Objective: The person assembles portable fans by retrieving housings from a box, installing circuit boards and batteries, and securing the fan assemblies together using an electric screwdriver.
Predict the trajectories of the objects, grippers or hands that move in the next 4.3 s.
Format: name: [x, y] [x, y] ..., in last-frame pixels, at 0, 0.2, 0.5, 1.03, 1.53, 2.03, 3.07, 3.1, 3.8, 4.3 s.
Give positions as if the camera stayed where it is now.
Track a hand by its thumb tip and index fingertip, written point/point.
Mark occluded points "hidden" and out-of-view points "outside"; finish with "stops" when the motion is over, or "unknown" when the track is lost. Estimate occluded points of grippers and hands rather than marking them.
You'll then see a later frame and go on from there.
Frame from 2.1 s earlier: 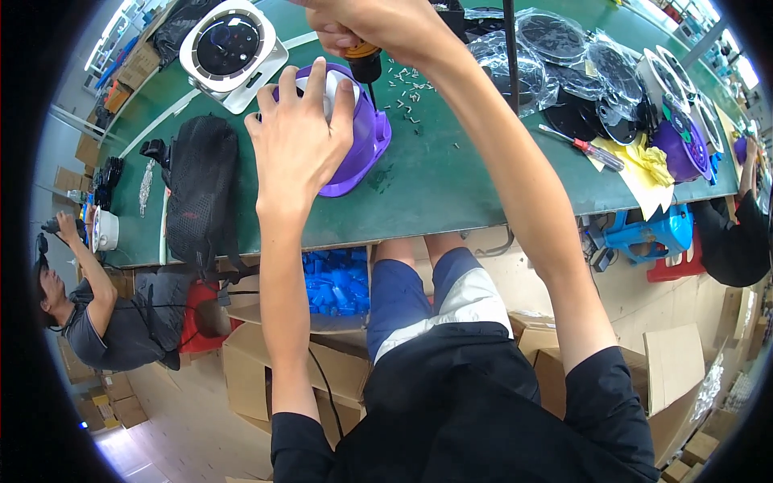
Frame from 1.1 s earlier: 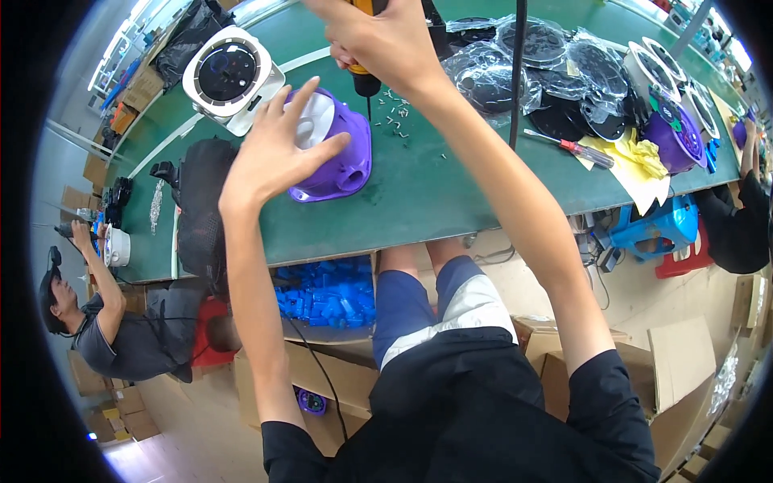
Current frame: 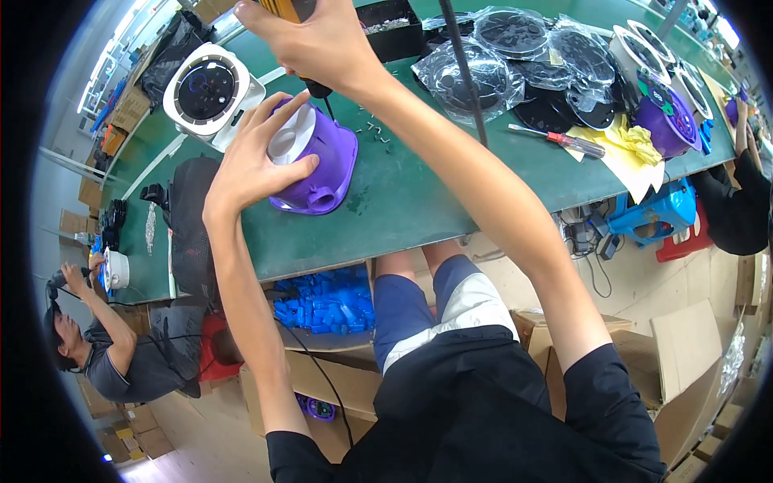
purple fan housing with white blades: [314, 157] [313, 157] [314, 157] [313, 157] [313, 154] [313, 154] [316, 158] [315, 158] [306, 151] [293, 156]
yellow and black electric screwdriver: [300, 30] [283, 19] [280, 20] [292, 31] [296, 38] [313, 56] hidden hidden hidden [335, 23]
left hand: [310, 165]/[304, 94] [310, 164]/[299, 97] [311, 163]/[300, 96] [307, 164]/[303, 96] [308, 169]/[306, 102] [313, 159]/[316, 102] [326, 153]/[307, 102] [326, 152]/[307, 102] [304, 161]/[311, 104] [321, 141]/[315, 135]
right hand: [238, 0]/outside [234, 2]/outside outside [225, 35]/[246, 35] [227, 42]/[252, 38] outside/[259, 10] [240, 2]/outside [242, 0]/outside outside outside

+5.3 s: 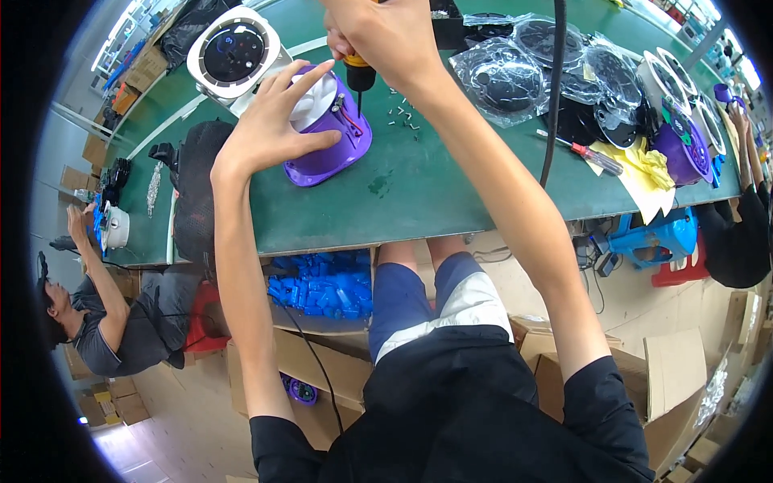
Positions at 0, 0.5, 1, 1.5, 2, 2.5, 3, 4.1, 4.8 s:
purple fan housing with white blades: [327, 128] [327, 129] [326, 127] [326, 126] [329, 125] [322, 126] [318, 134] [308, 145] [309, 147]
yellow and black electric screwdriver: [359, 39] [347, 53] [348, 54] [334, 64] [340, 72] [391, 14] [364, 18] [364, 24] [326, 48]
left hand: [330, 139]/[318, 65] [330, 140]/[328, 66] [329, 138]/[330, 65] [336, 137]/[329, 66] [340, 135]/[326, 69] [321, 139]/[331, 64] [313, 137]/[302, 67] [295, 181]/[304, 90] [300, 171]/[294, 92]
right hand: outside outside outside/[306, 0] outside outside outside outside [301, 16]/[310, 16] [250, 6]/[262, 5]

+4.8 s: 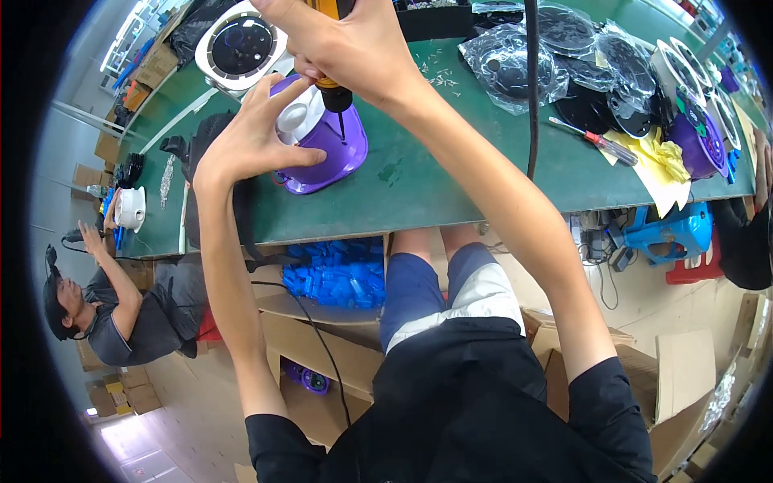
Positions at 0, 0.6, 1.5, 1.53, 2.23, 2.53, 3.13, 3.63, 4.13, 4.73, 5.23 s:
purple fan housing with white blades: [319, 135] [311, 152] [304, 127] [305, 126] [324, 114] [314, 125] [305, 140] [306, 141] [309, 141] [296, 129] [355, 113]
yellow and black electric screwdriver: [329, 36] [288, 30] [397, 17] outside outside [350, 18] [317, 76] [315, 80] [303, 86] [404, 3] outside
left hand: [310, 159]/[303, 82] [316, 158]/[313, 89] [305, 157]/[324, 87] [304, 156]/[328, 94] [310, 144]/[322, 125] [308, 105]/[304, 64] [319, 103]/[319, 72] [312, 102]/[310, 88] [315, 98]/[311, 84] [324, 146]/[335, 125] [318, 132]/[323, 107]
right hand: [251, 0]/outside [234, 3]/outside outside outside outside [282, 17]/[296, 18] outside/[258, 14] outside/[254, 21] [218, 17]/[247, 32] outside outside

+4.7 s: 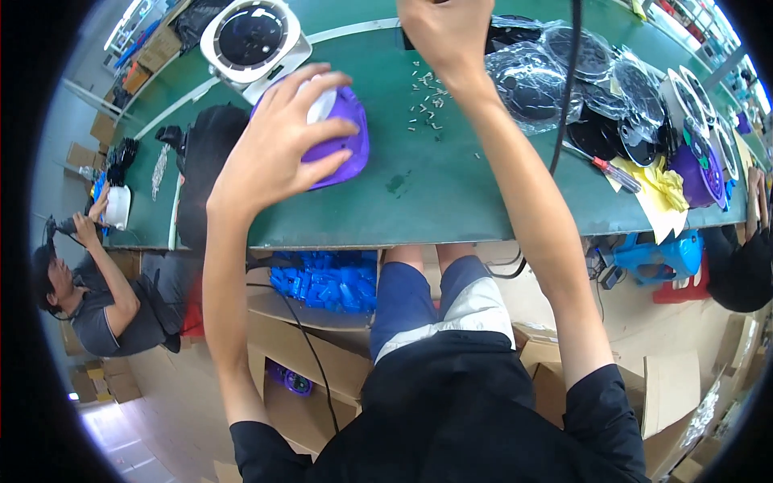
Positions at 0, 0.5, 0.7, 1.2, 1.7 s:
purple fan housing with white blades: [319, 130] [383, 120] [371, 117] [365, 45] outside
yellow and black electric screwdriver: [437, 6] outside outside outside outside
left hand: [333, 147]/[347, 126] [328, 131]/[336, 105] [311, 153]/[293, 86] [350, 93]/[347, 29] [362, 47]/[352, 15]

